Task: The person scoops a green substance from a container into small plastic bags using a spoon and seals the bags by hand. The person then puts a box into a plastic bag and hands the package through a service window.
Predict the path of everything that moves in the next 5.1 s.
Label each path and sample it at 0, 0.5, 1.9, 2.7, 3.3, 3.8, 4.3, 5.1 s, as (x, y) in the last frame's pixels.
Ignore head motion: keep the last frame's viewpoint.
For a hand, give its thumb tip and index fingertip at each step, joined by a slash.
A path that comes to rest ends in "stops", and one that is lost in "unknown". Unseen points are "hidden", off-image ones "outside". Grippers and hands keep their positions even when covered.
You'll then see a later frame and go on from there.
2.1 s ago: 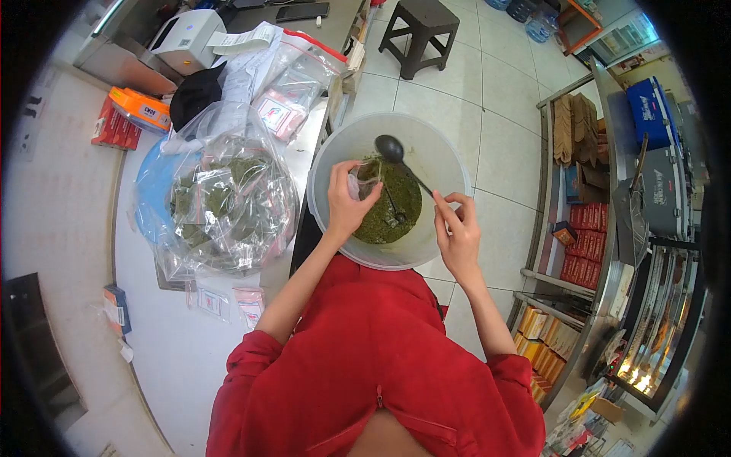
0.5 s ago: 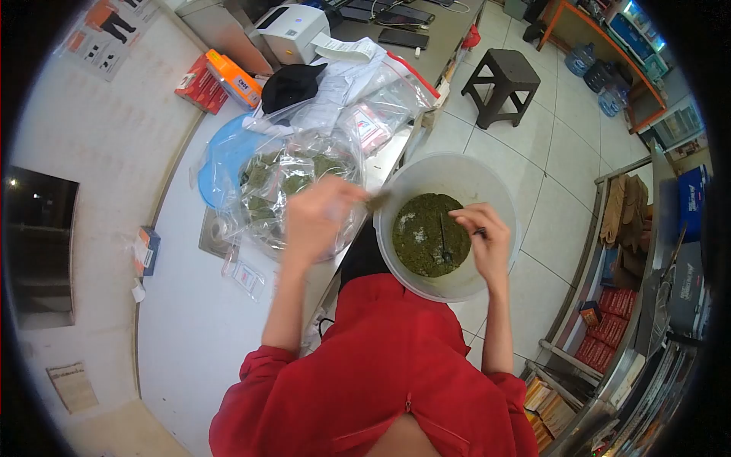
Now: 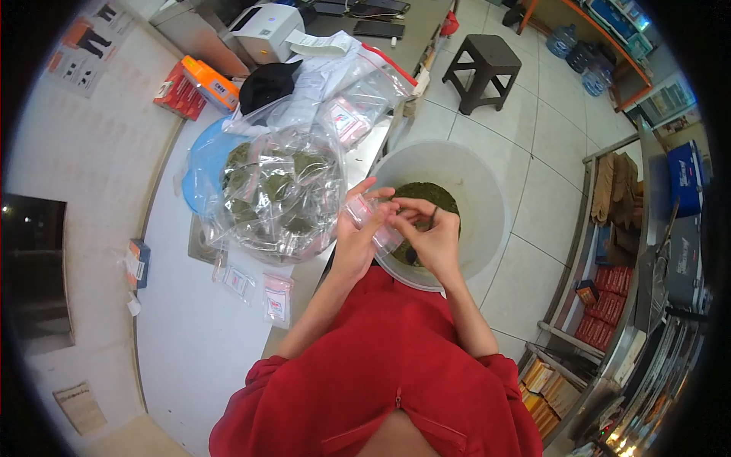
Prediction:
black long-handled spoon: (425, 232) (434, 243) (423, 242) (440, 265) (431, 254) (415, 251) (434, 227) (448, 252)
small clear zip bag: (386, 234) (407, 212) (388, 214) (395, 218) (376, 283) (352, 283) (385, 218) (404, 191)
bunch of empty small zip bags: (364, 214) (371, 215) (383, 226) (361, 208) (359, 271) (341, 280) (372, 220) (389, 200)
left hand: (383, 205)/(373, 178) (392, 210)/(393, 201) (394, 222)/(383, 219) (379, 205)/(386, 215) (372, 296)/(388, 280) (356, 303)/(369, 271) (397, 237)/(389, 209) (417, 201)/(402, 174)
right hand: (392, 218)/(396, 203) (413, 218)/(422, 185) (404, 220)/(397, 210) (422, 241)/(413, 226) (432, 268)/(425, 262) (423, 251)/(417, 250) (460, 238)/(452, 236) (453, 259)/(448, 248)

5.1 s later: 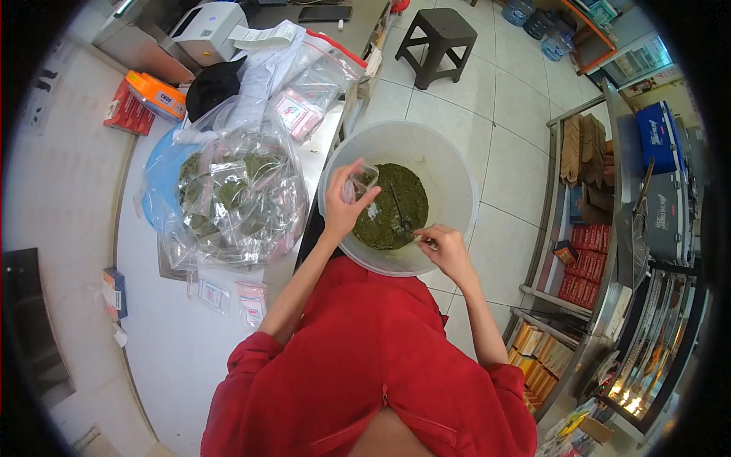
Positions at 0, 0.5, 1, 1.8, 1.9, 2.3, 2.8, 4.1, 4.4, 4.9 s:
black long-handled spoon: (417, 236) (410, 213) (405, 222) (383, 226) (394, 222) (400, 222) (385, 258) (392, 242) (388, 244) (393, 241)
small clear zip bag: (362, 181) (373, 202) (360, 215) (353, 241) (350, 246) hidden hidden hidden hidden hidden
small clear zip bag: hidden hidden hidden hidden hidden hidden (347, 224) (342, 206) (325, 216) (349, 208)
bunch of empty small zip bags: (348, 192) (336, 209) (318, 220) (332, 243) (323, 247) (201, 237) (328, 219) (326, 241) (323, 247) (344, 245)
left hand: (378, 189)/(358, 163) (359, 201)/(364, 197) (347, 216)/(347, 212) (342, 241)/(334, 237) (335, 244)/(327, 241) (221, 228)/(190, 204) (330, 217)/(332, 203) (352, 231)/(343, 219) (342, 235)/(337, 229) (357, 227)/(349, 226)
right hand: (423, 243)/(416, 233) (388, 196)/(390, 195) (372, 215)/(369, 208) (361, 234)/(363, 231) (368, 234)/(371, 230) (372, 221)/(378, 220) (361, 229)/(362, 216) (361, 229)/(360, 219) (356, 235)/(353, 225) (372, 215)/(372, 205)

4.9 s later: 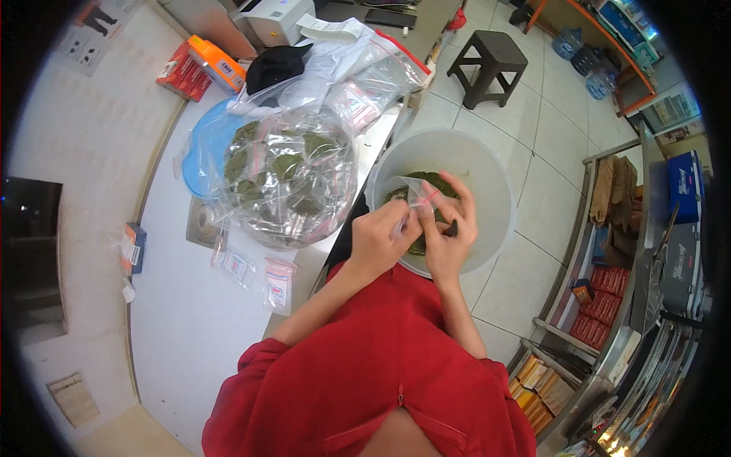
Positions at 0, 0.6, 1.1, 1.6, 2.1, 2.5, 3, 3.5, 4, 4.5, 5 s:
black long-handled spoon: (448, 230) (436, 253) (429, 233) (418, 240) (425, 216) (411, 226) (422, 230) (405, 230) (433, 227) (466, 205) (467, 217)
small clear zip bag: (410, 193) (391, 258) (370, 277) (344, 234) (358, 232) (348, 237) (357, 238) (352, 237) (379, 220) (429, 190) (434, 188)
bunch of empty small zip bags: (397, 228) (379, 252) (353, 275) (329, 235) (342, 233) (334, 240) (343, 240) (338, 241) (366, 223) (415, 192) (408, 188)
left hand: (414, 213)/(405, 212) (389, 272)/(400, 245) (362, 300)/(386, 276) (344, 251)/(355, 219) (362, 246)/(363, 213) (353, 251)/(353, 219) (363, 252)/(362, 219) (358, 253)/(356, 221) (389, 236)/(380, 203) (440, 202)/(423, 172) (426, 187)/(426, 169)
right hand: (431, 203)/(434, 192) (415, 273)/(396, 252) (438, 236)/(435, 232) (435, 240)/(425, 238) (438, 221)/(437, 219) (420, 230)/(420, 229) (424, 226)/(426, 225) (408, 232)/(411, 234) (456, 236)/(448, 236) (484, 238)/(485, 226) (459, 218)/(458, 208)

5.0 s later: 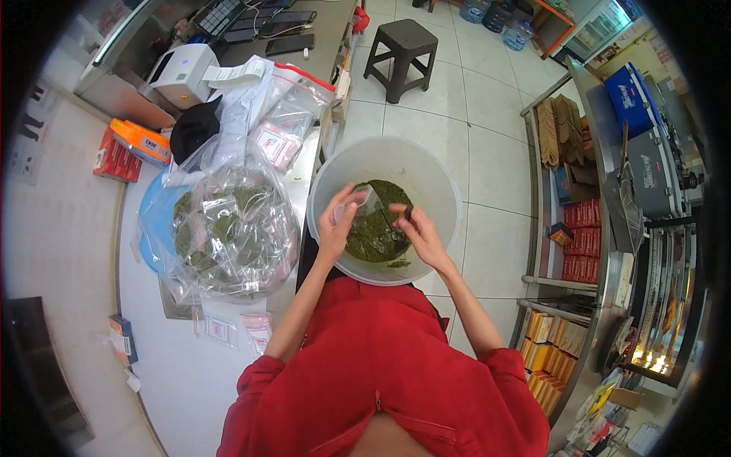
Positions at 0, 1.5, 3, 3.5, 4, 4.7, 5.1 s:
black long-handled spoon: (405, 219) (384, 235) (391, 238) (377, 247) (380, 244) (386, 253) (382, 249)
small clear zip bag: (364, 203) (351, 239) hidden hidden hidden hidden hidden
small clear zip bag: hidden hidden (360, 224) (341, 228) (349, 212) (350, 274) (333, 294)
bunch of empty small zip bags: (340, 213) (317, 246) (343, 233) (328, 240) (332, 235) (325, 287) (320, 299)
left hand: (356, 206)/(352, 187) (340, 234)/(335, 236) (363, 228)/(359, 220) (342, 231)/(339, 221) (343, 223)/(339, 230) (356, 291)/(360, 274) (341, 308)/(346, 286)
right hand: (398, 223)/(394, 214) (382, 233)/(376, 229) (365, 228)/(369, 215) (351, 224)/(350, 216) (369, 213)/(370, 206) (368, 279)/(350, 266) (383, 254)/(380, 252)

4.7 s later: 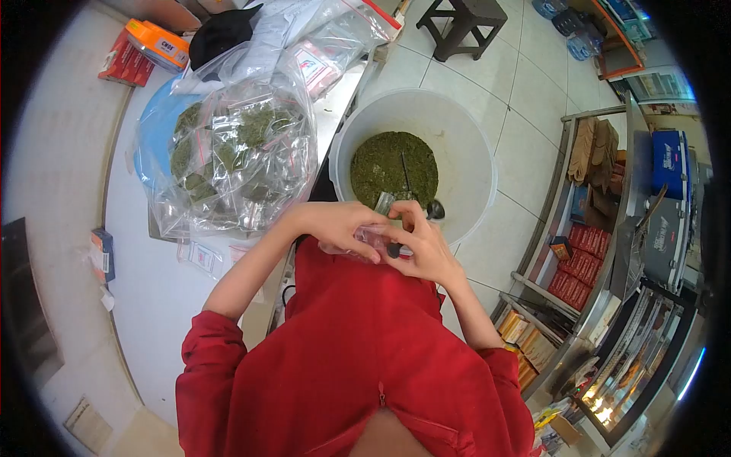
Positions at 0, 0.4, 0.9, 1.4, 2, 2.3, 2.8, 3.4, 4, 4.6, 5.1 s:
black long-handled spoon: (418, 227) (400, 211) (387, 208) (437, 183) (447, 193) (440, 193) (438, 192) (429, 172) (397, 184) (402, 197) (439, 215)
small clear zip bag: (370, 239) (344, 254) (322, 235) (379, 172) (389, 157) (399, 170) (393, 185) (368, 193) hidden hidden hidden
small clear zip bag: (386, 203) (386, 203) (386, 203) (386, 203) (386, 203) (386, 203) (386, 203) (386, 203) (377, 192) (380, 184) (387, 181)
bunch of empty small zip bags: (338, 246) (328, 257) (306, 240) (365, 173) (367, 165) (362, 170) (355, 181) (325, 187) (348, 189) (362, 190) (370, 188)
left hand: (373, 261)/(380, 240) (350, 273)/(359, 247) (333, 258)/(328, 216) (397, 188)/(381, 154) (400, 171)/(385, 135) (390, 161)/(393, 142) (386, 180)/(386, 174) (343, 181)/(342, 175) (311, 238)/(305, 239) (378, 190)/(365, 170) (390, 189)/(381, 187)
right hand: (389, 250)/(375, 231) (399, 216)/(397, 212) (400, 210)/(392, 204) (456, 208)/(450, 196) (468, 221)/(468, 204) (432, 194)/(428, 184) (415, 186)/(417, 181) (392, 183)/(384, 174) (381, 201)/(379, 200) (384, 195)/(393, 179) (426, 187)/(426, 176)

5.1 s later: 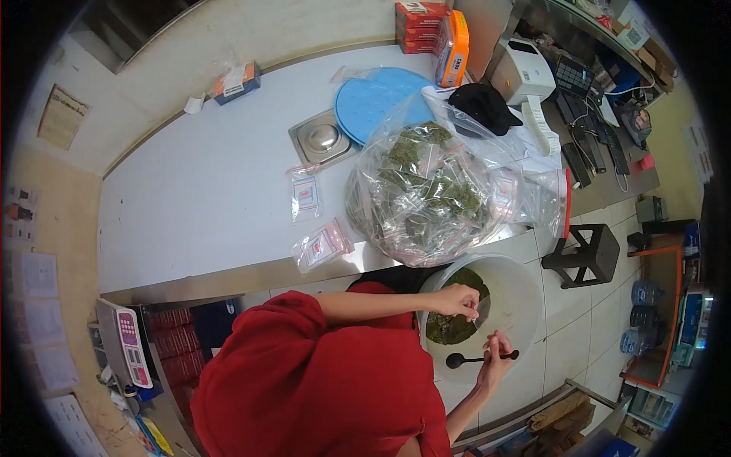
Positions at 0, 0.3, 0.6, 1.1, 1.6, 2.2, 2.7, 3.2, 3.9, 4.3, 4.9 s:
black long-handled spoon: (480, 359) (477, 348) (471, 347) (469, 341) (462, 354) (277, 318) hidden hidden (175, 285) (173, 303) (173, 303)
small clear zip bag: (479, 312) (482, 328) (477, 318) (478, 308) (468, 330) (245, 309) (236, 288) (203, 243) (172, 296) (171, 327) (167, 316)
bunch of empty small zip bags: (467, 305) (469, 320) (465, 310) hidden hidden (222, 307) (224, 289) (196, 248) (162, 294) (165, 319) (160, 314)
left hand: (478, 318)/(471, 311) (479, 335)/(477, 320) (472, 321)/(473, 314) (466, 316)/(463, 312) (450, 333)/(443, 324) (229, 301)/(234, 285) (226, 295)/(241, 293) (193, 237)/(209, 238) (153, 294)/(162, 288) (159, 323)/(173, 313) (153, 308)/(164, 312)
right hand: (493, 337)/(496, 332) (479, 328)/(493, 325) (472, 322)/(480, 319) (469, 322)/(473, 318) (468, 333)/(474, 329) (272, 328)/(251, 306) (394, 291)/(385, 266) (467, 279)/(478, 275) (210, 244)/(201, 238) (246, 166)/(242, 155) (231, 79)/(238, 66)

